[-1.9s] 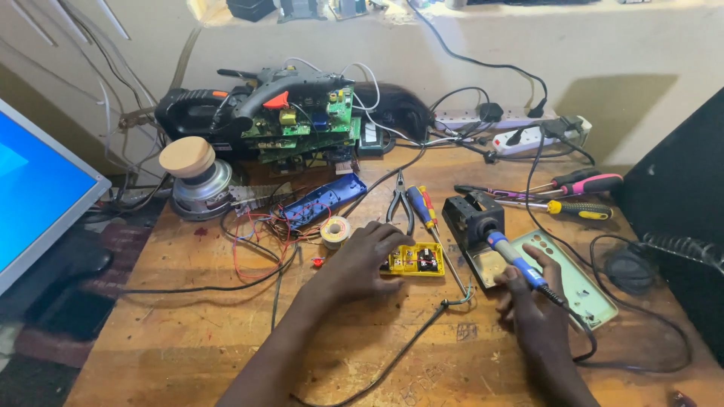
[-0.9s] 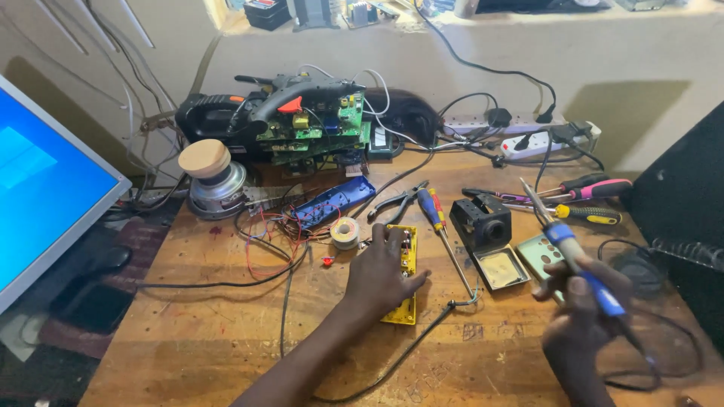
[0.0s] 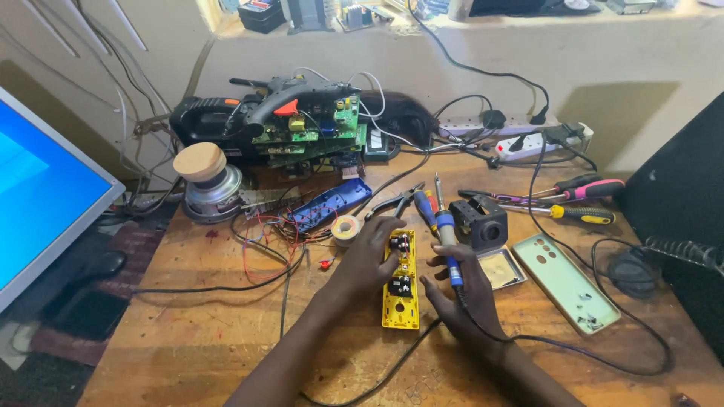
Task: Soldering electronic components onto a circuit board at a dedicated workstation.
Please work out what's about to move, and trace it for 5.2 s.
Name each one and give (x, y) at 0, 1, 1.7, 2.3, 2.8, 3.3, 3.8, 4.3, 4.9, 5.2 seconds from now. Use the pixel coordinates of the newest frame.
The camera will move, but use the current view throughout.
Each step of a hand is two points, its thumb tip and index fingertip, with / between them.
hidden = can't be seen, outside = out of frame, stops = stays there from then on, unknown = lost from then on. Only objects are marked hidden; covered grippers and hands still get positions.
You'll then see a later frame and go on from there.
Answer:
blue soldering iron: (447, 235) (435, 218) (442, 216) (559, 199) (606, 198) (589, 200) (572, 201) (568, 202) (514, 210) (448, 217)
yellow circuit board housing: (400, 279) (404, 281) (404, 279) (404, 279) (400, 275) (356, 229) (404, 264) stops
left hand: (397, 252)/(406, 225) (385, 253)/(391, 231) (254, 227)/(265, 215) (364, 256)/(367, 252) (423, 301)/(403, 244) (358, 255)/(350, 212) (406, 292)/(401, 273) (405, 297)/(400, 299) (406, 285)/(401, 274) (413, 246)/(412, 245)
right hand: (422, 282)/(437, 252) (419, 253)/(423, 227) (427, 251)/(432, 227) (540, 216)/(556, 207) (594, 213)/(615, 211) (576, 226)/(595, 218) (561, 222)/(577, 217) (556, 223)/(573, 220) (500, 230)/(516, 228) (437, 254)/(443, 236)

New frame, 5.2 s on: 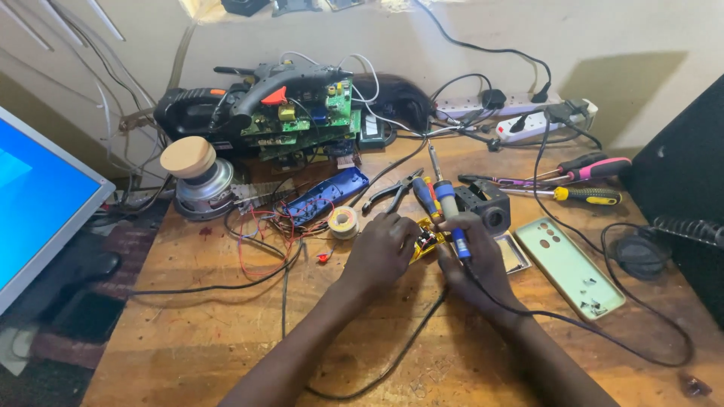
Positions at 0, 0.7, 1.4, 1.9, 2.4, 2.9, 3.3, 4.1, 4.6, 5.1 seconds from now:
blue soldering iron: (449, 206) (436, 211) (448, 210) (457, 211) (456, 211) (448, 220) (464, 261) (451, 225) (456, 224) (460, 224)
left hand: (413, 236)/(412, 235) (409, 242)/(409, 236) (416, 241)/(413, 239) (420, 245)/(415, 241) (419, 244)/(414, 241) (419, 244)/(413, 242) (418, 247)/(414, 246) stops
right hand: (438, 244)/(444, 226) (415, 252)/(429, 230) (445, 253)/(442, 227) (452, 255)/(448, 229) (450, 253)/(446, 229) (436, 250)/(446, 245) (475, 283)/(469, 266) (443, 263)/(439, 243) (453, 253)/(443, 241) (447, 260)/(446, 241)

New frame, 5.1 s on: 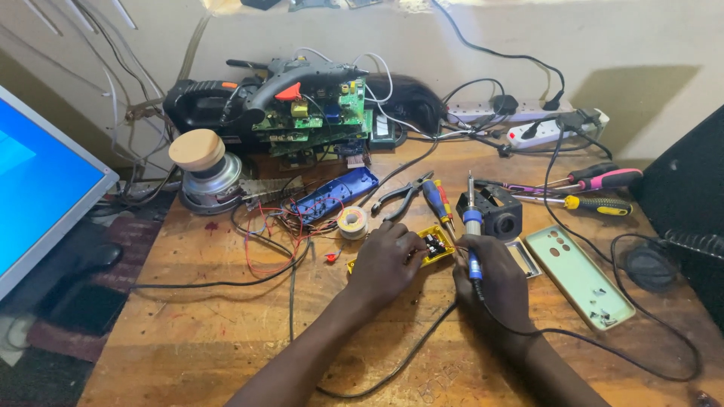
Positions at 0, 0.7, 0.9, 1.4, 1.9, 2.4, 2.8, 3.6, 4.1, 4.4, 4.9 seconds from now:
blue soldering iron: (473, 230) (484, 277) (491, 293) (486, 295) (480, 297) (494, 281) (502, 267) (497, 254) (496, 245) stops
yellow circuit board housing: (405, 252) (402, 255) (402, 253) (402, 253) (401, 252) (399, 252) (396, 250) stops
left hand: (424, 252)/(421, 248) (421, 254)/(421, 248) (420, 253)/(421, 249) (420, 254)/(420, 247) (419, 255)/(420, 249) (419, 259)/(420, 249) (417, 256)/(417, 248) (409, 248)/(410, 244) stops
right hand: (458, 265)/(459, 246) (501, 296)/(487, 285) (502, 310)/(490, 295) (496, 305)/(485, 294) (491, 303)/(478, 300) (510, 282)/(493, 280) (517, 263)/(501, 264) (516, 245)/(496, 251) (515, 237)/(497, 244) (520, 233)/(500, 240) (515, 238)/(498, 245)

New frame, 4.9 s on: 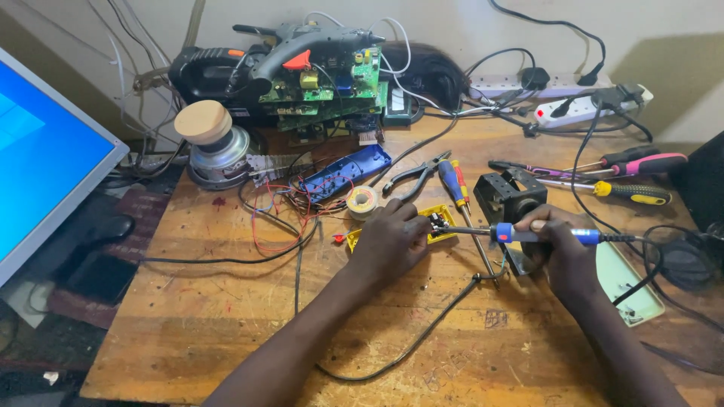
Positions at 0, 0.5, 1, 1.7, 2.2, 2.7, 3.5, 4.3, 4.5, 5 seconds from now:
blue soldering iron: (519, 234) (516, 239) (523, 237) (529, 235) (511, 255) (480, 264) (477, 262) (473, 266) (475, 264) (486, 261)
yellow circuit board housing: (403, 231) (402, 231) (404, 236) (405, 237) (422, 252) (431, 252) (439, 252) stops
left hand: (422, 234)/(426, 228) (418, 232)/(424, 226) (414, 235)/(417, 229) (419, 235)/(421, 229) (420, 234)/(424, 229) (410, 214)/(411, 212) (411, 209)/(415, 207) (406, 213)/(411, 204) (411, 217)/(415, 209) (412, 229)/(415, 212)
right hand: (539, 227)/(519, 234) (535, 239)/(519, 245) (541, 237)/(529, 232) (550, 232)/(537, 228) (536, 266)/(517, 254) (485, 274)/(484, 274) (481, 270)/(479, 266) (478, 276)/(477, 274) (483, 275)/(478, 272) (494, 270)/(488, 267)

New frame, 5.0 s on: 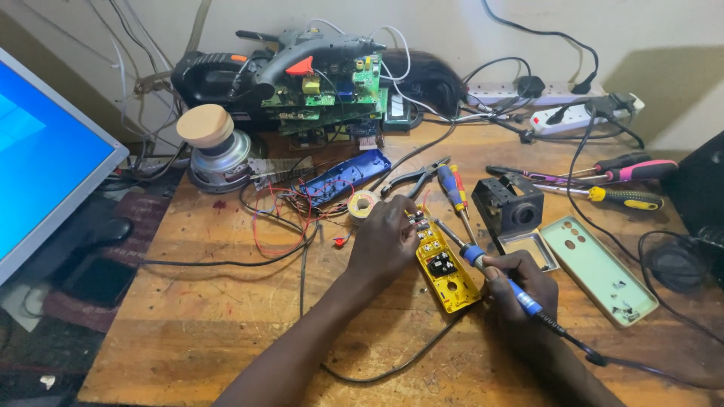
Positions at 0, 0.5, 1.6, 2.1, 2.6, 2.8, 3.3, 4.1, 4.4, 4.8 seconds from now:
blue soldering iron: (483, 263) (478, 251) (495, 256) (498, 271) (491, 271) (488, 271) (489, 273) (493, 273) (489, 272) (496, 271)
left hand: (410, 232)/(414, 215) (412, 240)/(412, 225) (423, 238)/(415, 216) (430, 238)/(422, 218) (431, 242)/(427, 221) (431, 242)/(428, 223) (433, 244)/(430, 222) (438, 246)/(429, 225) stops
right hand: (491, 272)/(485, 269) (475, 273)/(479, 255) (488, 275)/(494, 261) (499, 281)/(501, 279) (493, 278)/(492, 282) (487, 275)/(489, 281) (488, 279)/(490, 280) (498, 270)/(497, 276) (493, 269)/(494, 275) (499, 270)/(501, 277)

